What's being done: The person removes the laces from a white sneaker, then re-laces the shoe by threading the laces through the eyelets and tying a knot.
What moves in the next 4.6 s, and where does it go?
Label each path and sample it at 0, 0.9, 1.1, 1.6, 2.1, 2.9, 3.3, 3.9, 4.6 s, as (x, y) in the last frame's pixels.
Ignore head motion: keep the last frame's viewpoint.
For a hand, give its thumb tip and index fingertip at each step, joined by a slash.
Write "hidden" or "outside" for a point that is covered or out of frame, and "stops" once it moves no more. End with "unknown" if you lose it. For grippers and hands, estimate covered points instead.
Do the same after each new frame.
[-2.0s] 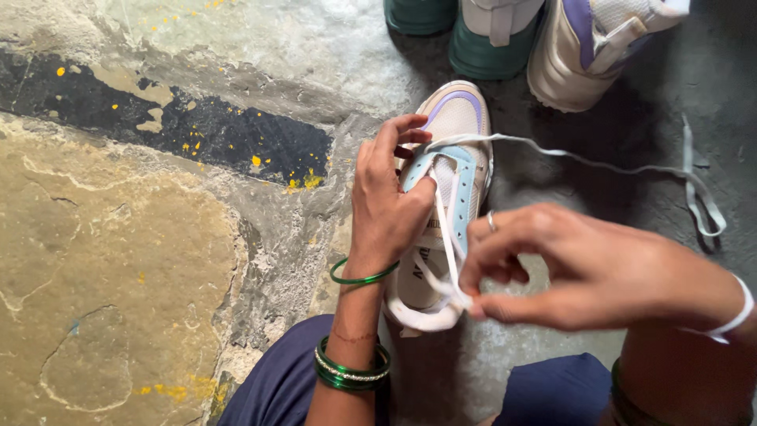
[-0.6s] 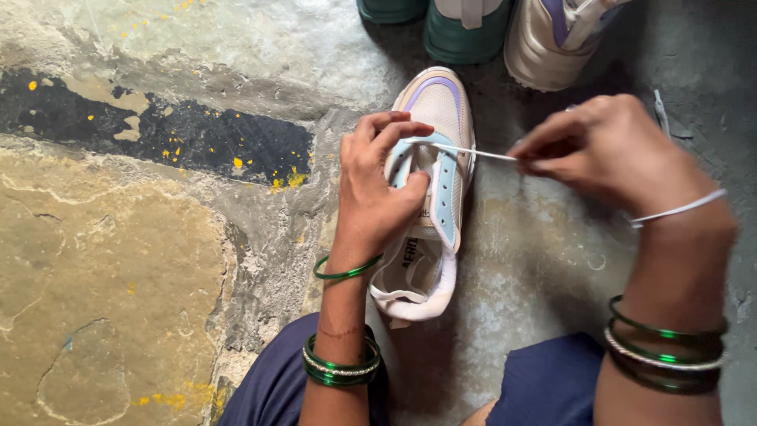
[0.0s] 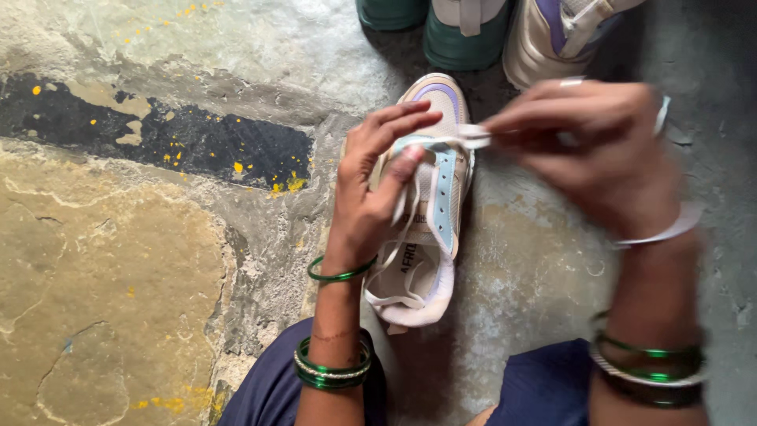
white shoelace: (455, 140) (389, 120) (386, 124) (389, 125) (426, 119) (432, 131) (436, 129) (433, 124) (442, 126)
left hand: (419, 152)/(433, 123) (249, 122)/(242, 104) (215, 137)/(213, 132) (374, 135)/(365, 121) (408, 167)/(405, 159) (416, 168)/(414, 155) (417, 170)/(411, 157) (421, 169)/(410, 156) (423, 172)/(416, 158)
right hand: (502, 147)/(496, 126) (531, 117)/(537, 97) (597, 106)/(604, 93) (455, 124)/(447, 104) (443, 108)/(443, 101) (433, 142)/(444, 128) (443, 141)/(442, 130) (442, 147)/(436, 135) (441, 142)/(452, 127)

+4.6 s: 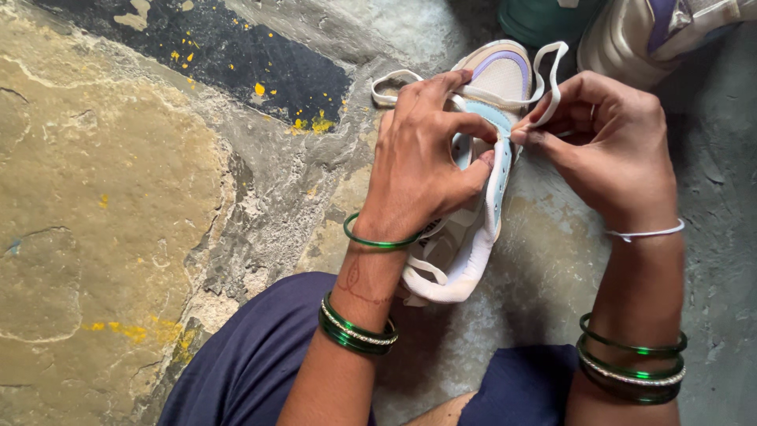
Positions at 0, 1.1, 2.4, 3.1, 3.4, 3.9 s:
white sneaker with light blue eyelet panel: (483, 187) (480, 192) (476, 193) (471, 183) (473, 186) (467, 189)
right hand: (518, 130)/(537, 117) (508, 129)/(528, 112) (520, 129)/(533, 109) (520, 131)/(537, 112) (516, 136)/(523, 122) (520, 146)/(514, 133)

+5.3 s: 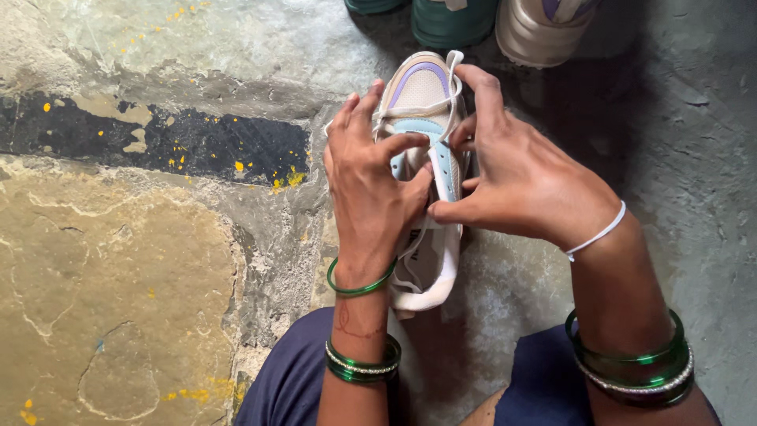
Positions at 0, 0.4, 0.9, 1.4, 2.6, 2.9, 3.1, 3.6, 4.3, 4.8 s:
white sneaker with light blue eyelet panel: (433, 187) (436, 196) (441, 196) (432, 196) (446, 199) (441, 201) (443, 201) (438, 195) (411, 180) (422, 171)
white shoelace: (447, 109) (439, 114) (415, 179) (327, 206) (465, 245) (496, 230) (474, 202) (444, 178) (409, 158) (580, 121)
left hand: (428, 163)/(421, 144) (422, 164)/(419, 155) (386, 244)/(376, 237) (158, 268)/(180, 245) (432, 173)/(399, 147) (436, 165)/(420, 142) (443, 174)/(411, 132) (420, 152)/(385, 130) (346, 155)/(329, 101) (382, 198)/(374, 108)
right hand: (439, 216)/(465, 67) (443, 174)/(464, 67) (433, 170)/(460, 87) (421, 172)/(424, 155) (614, 373)/(607, 372) (598, 182)/(580, 196) (512, 143)/(506, 140) (442, 204)/(442, 159) (417, 135)/(422, 135) (742, 1)/(706, 65)

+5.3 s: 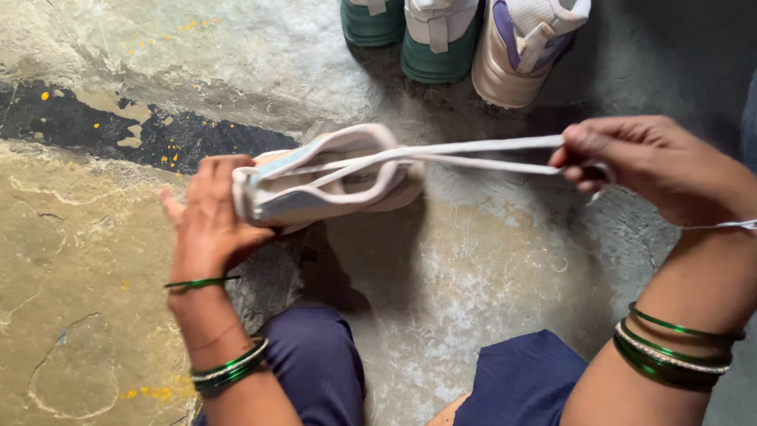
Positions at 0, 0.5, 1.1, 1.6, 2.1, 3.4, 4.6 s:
white sneaker with light blue eyelet panel: (319, 180) (298, 189) (289, 193) (282, 194) (282, 194) (301, 197) (305, 206)
white shoelace: (455, 151) (440, 177) (471, 175) (447, 187) (449, 194) (391, 193) (333, 206)
left hand: (276, 235)/(254, 160) (312, 159)/(329, 137) (438, 164)/(419, 172) (436, 167)/(421, 181) (426, 167)/(423, 151) (219, 206)/(217, 201) (251, 237)/(248, 234)
right hand: (574, 135)/(556, 158) (555, 171)/(536, 170) (580, 156)/(581, 146) (460, 202)/(449, 172) (521, 213)/(517, 205) (438, 145)/(443, 117) (375, 178)/(341, 154)

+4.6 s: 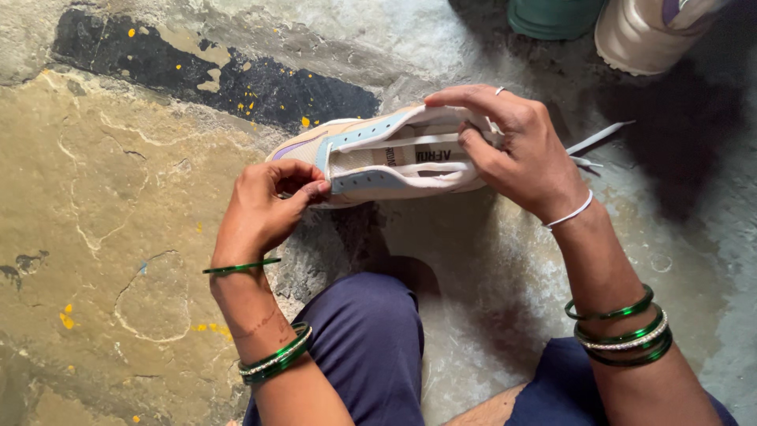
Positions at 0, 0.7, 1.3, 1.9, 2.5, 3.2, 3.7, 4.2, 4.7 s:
white sneaker with light blue eyelet panel: (381, 157) (378, 147) (380, 135) (376, 134) (394, 142) (408, 123) (395, 123) (410, 120) (415, 119)
white shoelace: (408, 160) (414, 155) (400, 137) (406, 152) (463, 144) (502, 170) (540, 141) (595, 147) (571, 154)
left hand: (322, 186)/(318, 182) (322, 136)/(307, 143) (325, 153)/(325, 149) (352, 156)/(312, 110) (367, 136)/(343, 100) (444, 146)/(452, 123) (524, 163)/(528, 122) (526, 134)/(522, 121) (534, 137)/(530, 125)
right hand: (468, 131)/(433, 99) (439, 147)/(424, 114) (411, 167)/(426, 163) (419, 162)/(432, 165) (503, 150)/(511, 150) (511, 178)/(499, 120) (567, 163)/(535, 156) (722, 177)/(711, 182) (711, 192)/(704, 174)

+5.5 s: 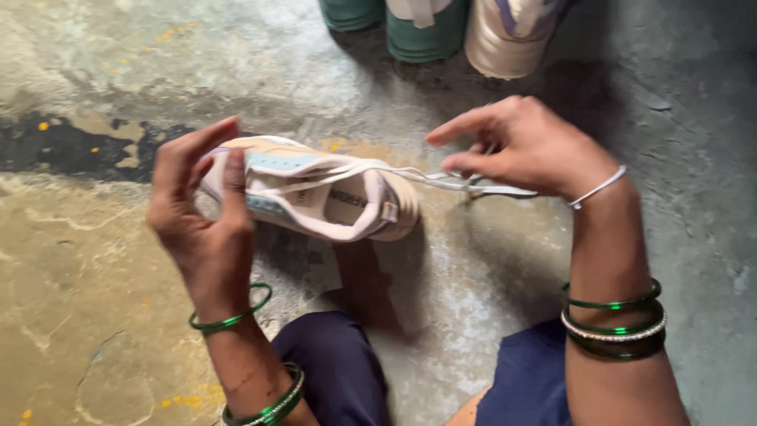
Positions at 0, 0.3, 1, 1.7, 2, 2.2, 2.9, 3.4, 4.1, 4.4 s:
white sneaker with light blue eyelet panel: (310, 189) (308, 201) (306, 199) (308, 199) (303, 207) (308, 204) (300, 206) (306, 204) (301, 204) (311, 204)
white shoelace: (408, 175) (375, 180) (370, 251) (332, 263) (334, 253) (339, 246) (389, 223) (404, 216) (358, 219) (391, 208)
left hand: (237, 160)/(228, 137) (207, 186)/(206, 168) (241, 181)/(231, 184) (243, 181)/(237, 175) (235, 188)/(227, 188) (228, 192)/(219, 194) (213, 195)/(213, 192) (227, 196)/(219, 189) (254, 188)/(279, 154) (225, 177)/(244, 155)
right hand: (453, 172)/(438, 146) (415, 188)/(411, 176) (436, 283)/(420, 273) (354, 339)/(370, 339) (357, 316)/(371, 307) (368, 312)/(381, 303) (500, 242)/(516, 249) (504, 213)/(506, 218) (348, 274)/(346, 143) (387, 242)/(393, 197)

